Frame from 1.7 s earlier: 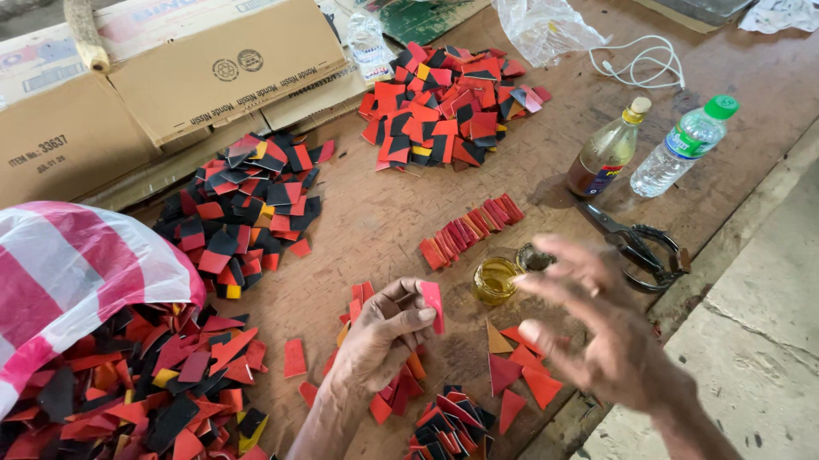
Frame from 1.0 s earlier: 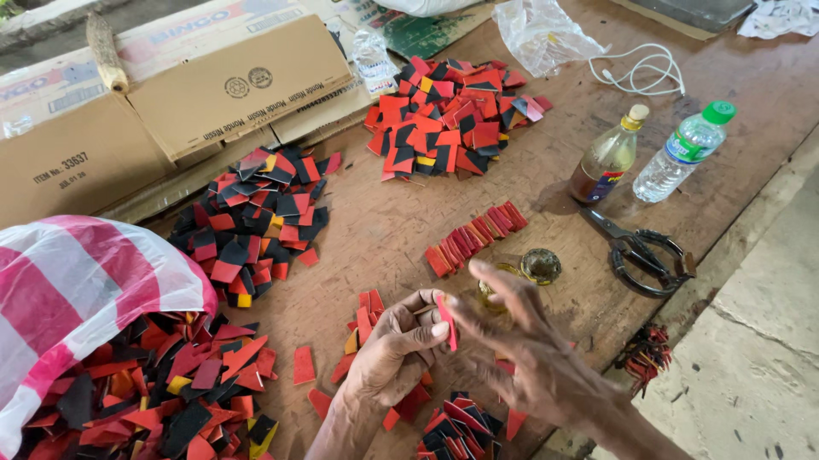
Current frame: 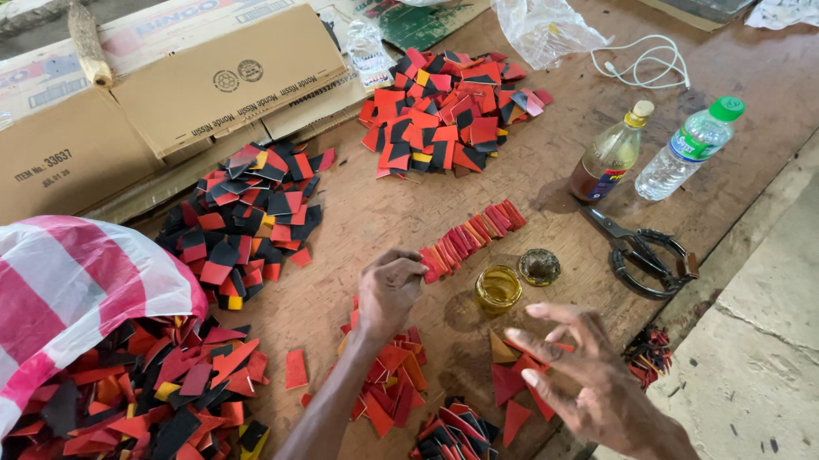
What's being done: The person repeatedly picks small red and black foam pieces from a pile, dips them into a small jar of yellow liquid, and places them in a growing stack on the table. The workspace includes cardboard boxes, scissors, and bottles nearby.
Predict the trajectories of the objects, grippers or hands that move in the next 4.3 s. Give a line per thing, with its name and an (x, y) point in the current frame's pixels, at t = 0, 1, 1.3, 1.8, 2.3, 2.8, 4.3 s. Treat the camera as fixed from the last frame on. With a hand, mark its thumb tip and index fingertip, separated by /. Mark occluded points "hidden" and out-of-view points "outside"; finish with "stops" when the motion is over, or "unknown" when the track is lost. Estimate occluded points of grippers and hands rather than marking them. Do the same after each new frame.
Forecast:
red-orange foam strip: hidden hidden (377, 317) (428, 321) (442, 337) (434, 332) (443, 314)
left hand: (418, 278)/(424, 267) (377, 318)/(382, 300) (392, 321)/(389, 307) (416, 317)/(419, 299) (433, 332)/(439, 309) (427, 324)/(431, 304) (434, 324)/(438, 300)
right hand: (528, 376)/(512, 331) (536, 312)/(504, 277) (535, 321)/(512, 279) (525, 354)/(528, 297) (470, 402)/(454, 325) (467, 418)/(441, 377) (467, 369)/(467, 299)

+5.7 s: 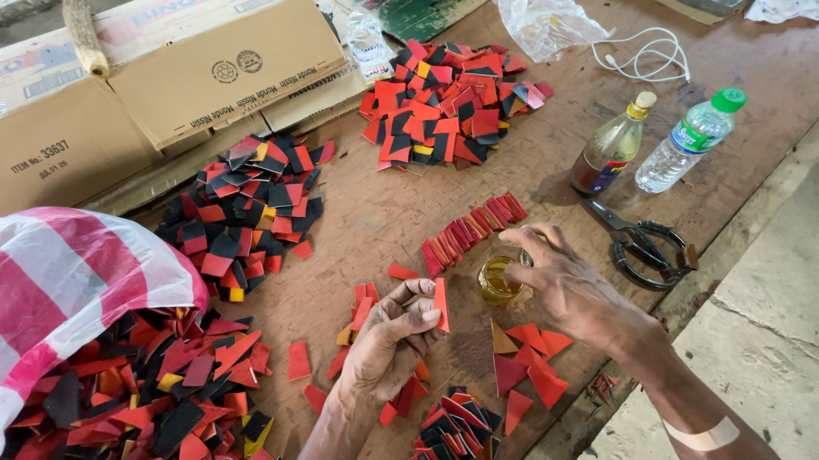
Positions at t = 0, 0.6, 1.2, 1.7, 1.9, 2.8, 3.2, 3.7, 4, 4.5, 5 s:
red-orange foam strip: (442, 305) (445, 314) (437, 306) (427, 265) stops
red foam strip: (403, 272) (403, 272) (403, 272) hidden hidden (397, 274) (407, 282) (432, 297) (446, 311) stops
left hand: (431, 314)/(428, 291) (436, 319)/(436, 293) (429, 313)/(435, 287) (410, 271)/(423, 261) (408, 269)/(423, 258) (393, 278)/(381, 269) (405, 284)/(401, 269) (422, 305)/(421, 286) (435, 323)/(435, 295) stops
right hand: (546, 300)/(513, 278) (479, 368)/(456, 297) (481, 395)/(451, 373) (549, 360)/(531, 327) (553, 359)/(537, 325) (523, 320)/(501, 278) (539, 298)/(494, 276) (536, 307)/(546, 265) (473, 381)/(469, 295) (476, 358)/(470, 295) (472, 355)/(459, 297)

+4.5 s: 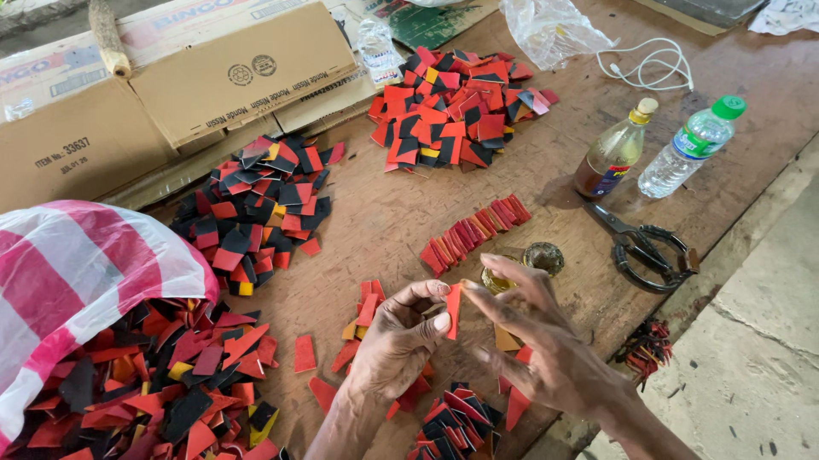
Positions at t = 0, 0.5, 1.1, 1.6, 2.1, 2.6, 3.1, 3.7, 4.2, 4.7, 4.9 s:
red foam strip: (453, 310) (452, 311) (432, 307) (441, 306) (450, 321) (444, 311) (448, 318) (430, 262) stops
left hand: (442, 319)/(442, 292) (441, 319)/(438, 295) (425, 313)/(428, 297) (435, 308)/(424, 286) (441, 317)/(436, 291) (435, 311)/(427, 287) (440, 313)/(434, 285) (416, 269)/(424, 259) (405, 273)/(415, 255) (410, 341)/(416, 323) (413, 368)/(424, 346)
right hand: (479, 356)/(473, 293) (474, 353)/(463, 295) (543, 307)/(504, 281) (541, 313)/(524, 279) (483, 378)/(462, 305) (465, 377)/(461, 321) (465, 353)/(454, 299) (542, 370)/(527, 324) (528, 328)/(505, 283) (548, 292)/(511, 271) (540, 300)/(515, 267)

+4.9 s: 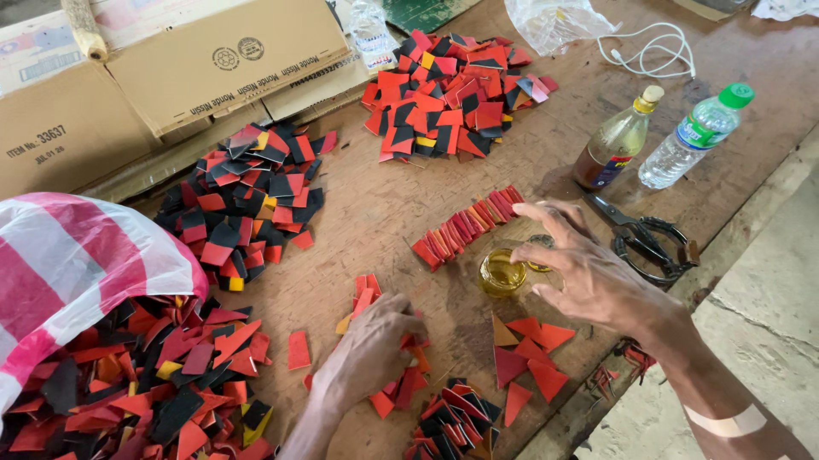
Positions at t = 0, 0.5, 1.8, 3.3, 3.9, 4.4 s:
orange foam strip: (420, 356) (431, 303) (444, 315) (438, 315) stops
left hand: (409, 363)/(420, 340) (423, 310)/(421, 297) (436, 316)/(439, 286) (430, 314)/(422, 281) stops
right hand: (538, 294)/(513, 260) (564, 292)/(567, 258) (479, 350)/(467, 302) (538, 308)/(542, 269) (477, 373)/(459, 344) (466, 377)/(458, 321)

